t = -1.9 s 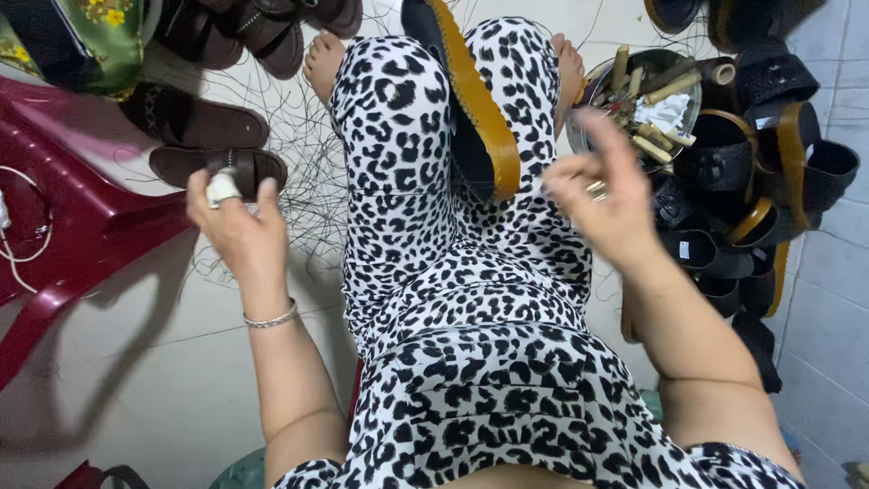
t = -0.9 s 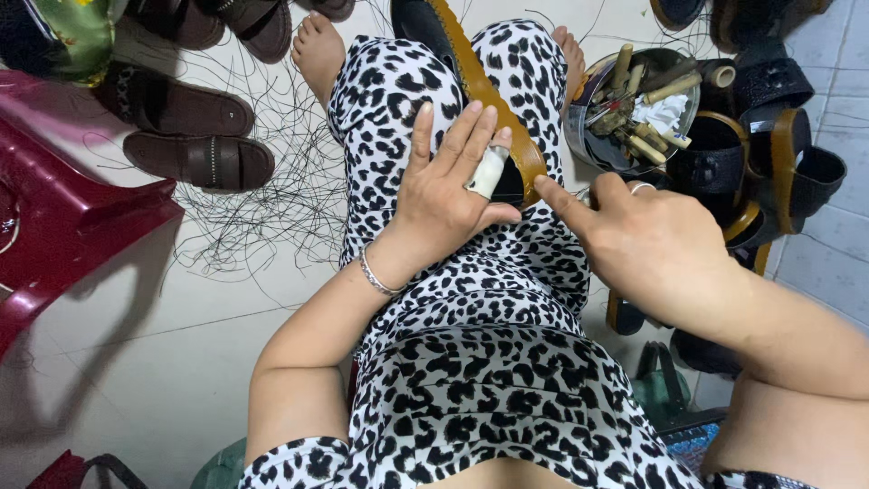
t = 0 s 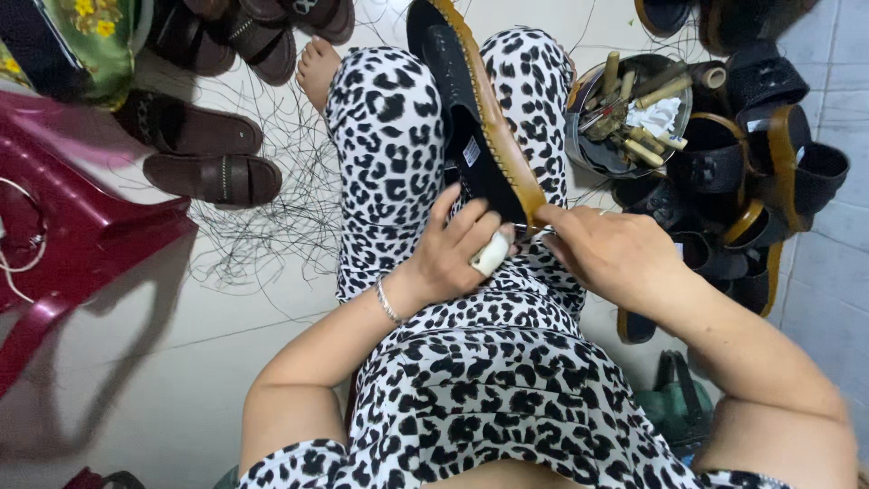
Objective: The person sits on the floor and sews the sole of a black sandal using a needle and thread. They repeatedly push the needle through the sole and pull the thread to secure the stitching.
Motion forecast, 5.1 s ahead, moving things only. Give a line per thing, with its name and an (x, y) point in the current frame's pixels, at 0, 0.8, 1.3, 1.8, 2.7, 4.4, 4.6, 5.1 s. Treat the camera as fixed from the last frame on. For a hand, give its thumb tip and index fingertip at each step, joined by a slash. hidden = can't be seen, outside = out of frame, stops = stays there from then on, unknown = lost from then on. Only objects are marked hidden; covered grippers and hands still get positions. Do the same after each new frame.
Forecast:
wooden-handled sewing needle: (543, 231) (540, 221) (549, 224) (542, 252) (545, 248) (650, 180) (552, 217) (543, 219)
thin black thread: (516, 231) (504, 213) (530, 219) (478, 234) (493, 222) (565, 195) (393, 203) (423, 209)
left hand: (517, 245)/(514, 229) (506, 227)/(503, 205) (520, 232)/(505, 213) (461, 223)/(458, 182) (394, 171)/(434, 178) (231, 162)/(246, 181) (260, 164)/(232, 149) (530, 244)/(500, 158)
right hand: (553, 239)/(543, 211) (563, 224)/(543, 208) (558, 214)/(551, 230) (525, 245)/(503, 236) (535, 252)/(530, 239) (622, 190)/(639, 120) (572, 240)/(544, 200) (589, 239)/(544, 209)

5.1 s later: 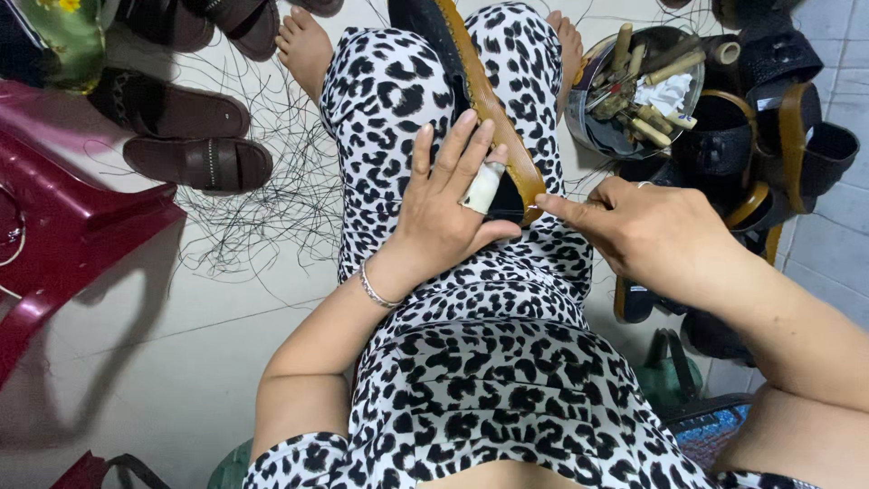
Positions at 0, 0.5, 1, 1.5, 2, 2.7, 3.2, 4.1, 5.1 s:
wooden-handled sewing needle: (546, 209) (546, 209) (533, 206) (562, 218) (611, 210) (510, 239) (802, 138) (580, 227) (538, 203)
thin black thread: (419, 199) (456, 207) (500, 217) (521, 201) (552, 209) (488, 234) (619, 189) (540, 212) hidden
left hand: (533, 236)/(501, 145) (536, 230)/(506, 144) (501, 245)/(495, 219) (513, 221)/(504, 203) (420, 176)/(418, 145) (480, 247)/(487, 207) (452, 263)/(434, 274) (244, 124)/(288, 128) (485, 215)/(446, 133)
right hand: (594, 229)/(547, 198) (599, 230)/(547, 192) (548, 216)/(550, 197) (606, 230)/(579, 207) (574, 220)/(567, 219) (520, 244)/(502, 231) (767, 95)/(782, 76) (602, 143)/(590, 194) (572, 223)/(535, 190)

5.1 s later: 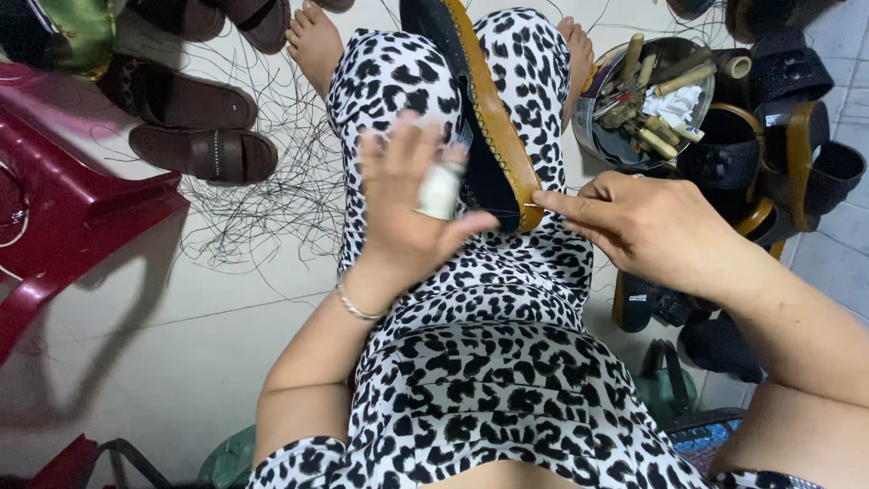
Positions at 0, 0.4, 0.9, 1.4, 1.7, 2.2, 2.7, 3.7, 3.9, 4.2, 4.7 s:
black sandal with tan sole: (479, 117) (479, 103) (473, 100) (477, 113) (483, 114) (482, 118) (483, 115) (483, 115) (483, 115) (483, 115) (482, 106)
wooden-handled sewing needle: (543, 206) (553, 213) (534, 204) (549, 201) (611, 215) (590, 245) (802, 84) (559, 229) (581, 219) (543, 267) (546, 118)
thin black thread: hidden hidden hidden (501, 203) (572, 202) (547, 226) (641, 156) (577, 216) (540, 206) hidden hidden
left hand: (491, 217)/(455, 133) (539, 233)/(501, 147) (528, 228)/(502, 149) (511, 216)/(515, 203) (512, 207)/(503, 198) (484, 190)/(488, 168) (453, 208)/(463, 204) (274, 136)/(328, 148) (311, 136)/(358, 145) (508, 220)/(509, 204) (354, 236)/(384, 247)
right hand: (577, 229)/(542, 194) (622, 232)/(550, 194) (535, 212)/(542, 192) (544, 212)/(536, 188) (639, 233)/(600, 199) (565, 256)/(567, 273) (761, 60)/(752, 71) (602, 206)/(556, 240) (604, 133)/(589, 185) (515, 259)/(505, 255) (516, 140)/(517, 79)

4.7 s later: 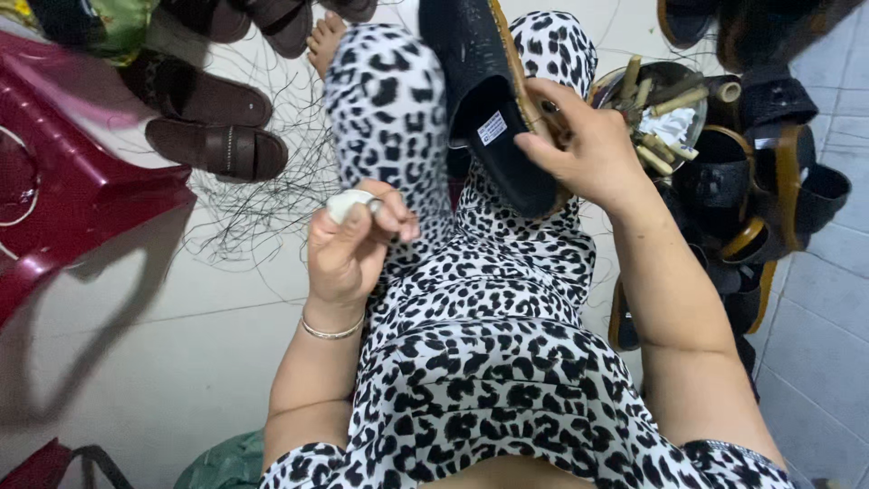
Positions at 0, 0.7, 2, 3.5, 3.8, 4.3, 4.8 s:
wooden-handled sewing needle: (554, 120) hidden (549, 221) (625, 233) (575, 241) (514, 239) (538, 240)
thin black thread: hidden hidden hidden (579, 224) (562, 210) (502, 229) (569, 218)
left hand: (367, 213)/(394, 226) (352, 215)/(375, 225) (533, 242)/(512, 164) (501, 197)/(508, 164) (505, 204)/(503, 186) (500, 234)/(507, 193) (454, 239)/(475, 243)
right hand: (524, 139)/(527, 83) (525, 152)/(542, 93) (609, 239)/(547, 203) (638, 257)/(612, 211) (570, 217)/(562, 244) (515, 240)/(508, 235) (618, 172)/(621, 148)

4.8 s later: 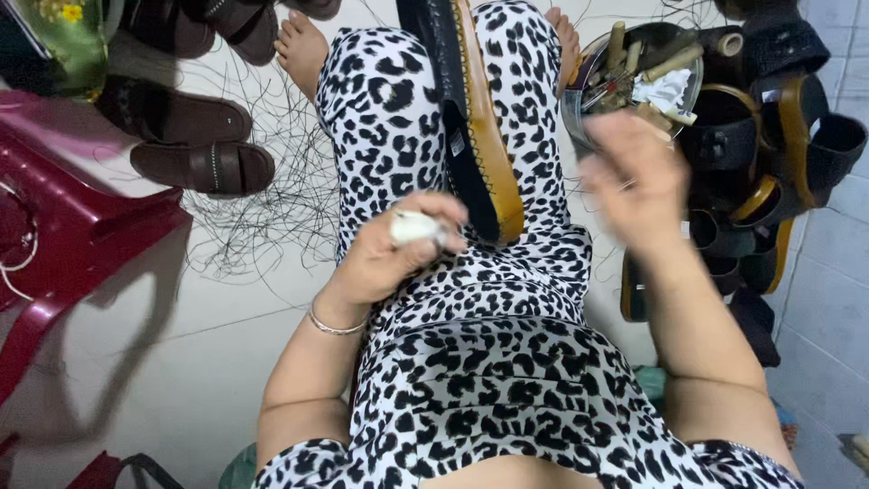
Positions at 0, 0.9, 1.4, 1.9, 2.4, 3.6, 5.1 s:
wooden-handled sewing needle: (521, 236) (576, 239) (531, 205) (531, 212) (529, 199) (575, 227) (547, 210)
thin black thread: (550, 211) (491, 208) (463, 207) hidden hidden (541, 210) (491, 209)
left hand: (430, 248)/(453, 249) (500, 238)/(506, 201) (337, 167)/(309, 149) (520, 234)/(483, 149) (494, 221)/(482, 209) (484, 197)/(485, 187) (430, 176)/(427, 192)
right hand: (600, 154)/(600, 129) (523, 235)/(515, 215) (559, 225)/(527, 195) (592, 217)/(527, 192) (528, 211)/(518, 187) (581, 222)/(596, 249) (503, 203)/(502, 207)

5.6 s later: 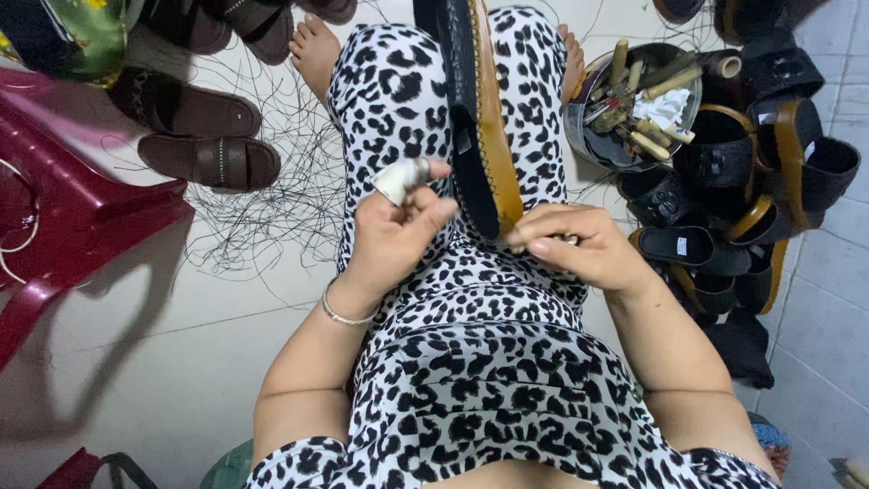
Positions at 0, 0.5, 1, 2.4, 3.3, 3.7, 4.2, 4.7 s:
wooden-handled sewing needle: (559, 239) (817, 86) (546, 226) (528, 214) (520, 202) (521, 204) (541, 210) (578, 225)
thin black thread: (489, 234) (639, 172) (401, 202) hidden hidden hidden (508, 201) (537, 201)
left hand: (457, 205)/(453, 173) (448, 248)/(424, 274) (260, 153)/(311, 135) (513, 241)/(480, 158) (517, 225)/(490, 159) (507, 257)/(514, 231) (507, 215)/(505, 191) (504, 200)/(489, 198)
right hand: (526, 246)/(512, 242) (792, 62)/(794, 61) (545, 231)/(533, 231) (550, 227)/(521, 200) (525, 215)/(521, 194) (522, 213)/(516, 190) (567, 220)/(533, 203) (563, 195)/(559, 224)

